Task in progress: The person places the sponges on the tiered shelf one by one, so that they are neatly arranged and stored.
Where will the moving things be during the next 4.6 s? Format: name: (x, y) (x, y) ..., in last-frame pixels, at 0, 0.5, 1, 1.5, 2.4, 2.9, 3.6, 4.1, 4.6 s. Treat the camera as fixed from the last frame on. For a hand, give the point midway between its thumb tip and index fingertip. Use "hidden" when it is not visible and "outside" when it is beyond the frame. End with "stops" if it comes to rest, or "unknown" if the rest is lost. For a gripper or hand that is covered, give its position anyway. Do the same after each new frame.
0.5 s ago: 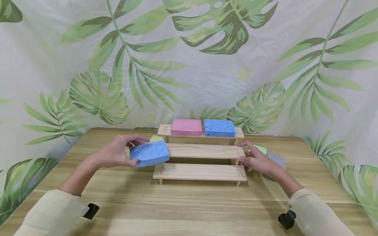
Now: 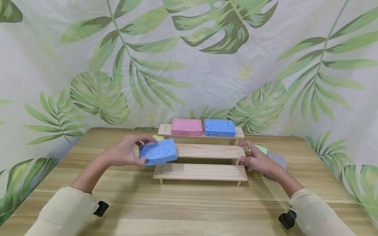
blue sponge: (158, 152) (167, 154) (175, 153) (180, 152) (198, 152) (208, 151) (218, 151) stops
left hand: (146, 152) (156, 152) (163, 151) (169, 151) (184, 150) (193, 152) (202, 153) stops

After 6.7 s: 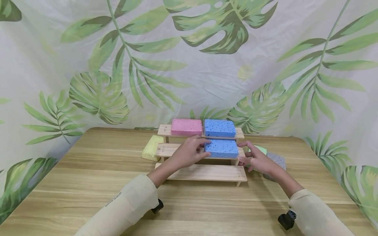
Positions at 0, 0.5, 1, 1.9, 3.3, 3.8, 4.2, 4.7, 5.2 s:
yellow sponge: (152, 147) (152, 147) (152, 147) (152, 147) (146, 149) (143, 144) (140, 144) (137, 143) (143, 146)
left hand: (204, 148) (200, 149) (179, 146) (145, 147) (137, 151) (131, 146) (129, 145) (125, 144) (130, 146)

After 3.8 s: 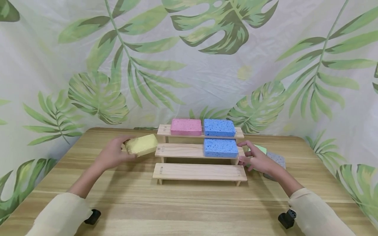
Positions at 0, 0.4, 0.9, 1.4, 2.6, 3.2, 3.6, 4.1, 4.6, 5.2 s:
yellow sponge: (142, 145) (140, 145) (137, 144) (143, 147) (184, 150) (186, 150) (186, 149) stops
left hand: (131, 146) (129, 145) (125, 144) (130, 146) (168, 154) (170, 154) (169, 151) (170, 149) (171, 148) (159, 147)

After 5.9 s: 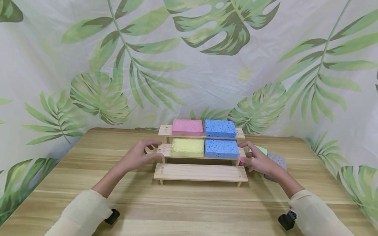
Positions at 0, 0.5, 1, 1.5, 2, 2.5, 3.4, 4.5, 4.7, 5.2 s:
gray sponge: (278, 163) (278, 163) (278, 163) (278, 163) (276, 167) (278, 166) (279, 160) (266, 153) (265, 153) (259, 160)
right hand: (230, 150) (230, 150) (242, 148) (263, 158) (264, 163) (269, 163) (276, 162) (267, 154) stops

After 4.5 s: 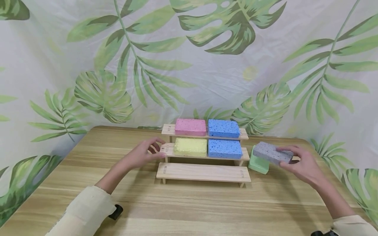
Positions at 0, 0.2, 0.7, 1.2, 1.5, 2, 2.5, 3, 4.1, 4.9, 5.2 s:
gray sponge: (273, 153) (272, 153) (268, 160) (270, 163) (268, 166) (258, 171) (248, 174) (236, 174) (215, 176) (199, 173) (192, 171)
right hand: (270, 155) (271, 154) (271, 156) (275, 159) (273, 160) (263, 164) (252, 167) (240, 171) (218, 173) (204, 172) (196, 171)

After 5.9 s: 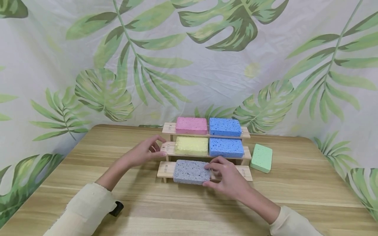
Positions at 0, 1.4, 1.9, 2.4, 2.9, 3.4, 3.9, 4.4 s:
right hand: (196, 176) (194, 170) (194, 170) (208, 169) (234, 161) (254, 158) (256, 161) (252, 166)

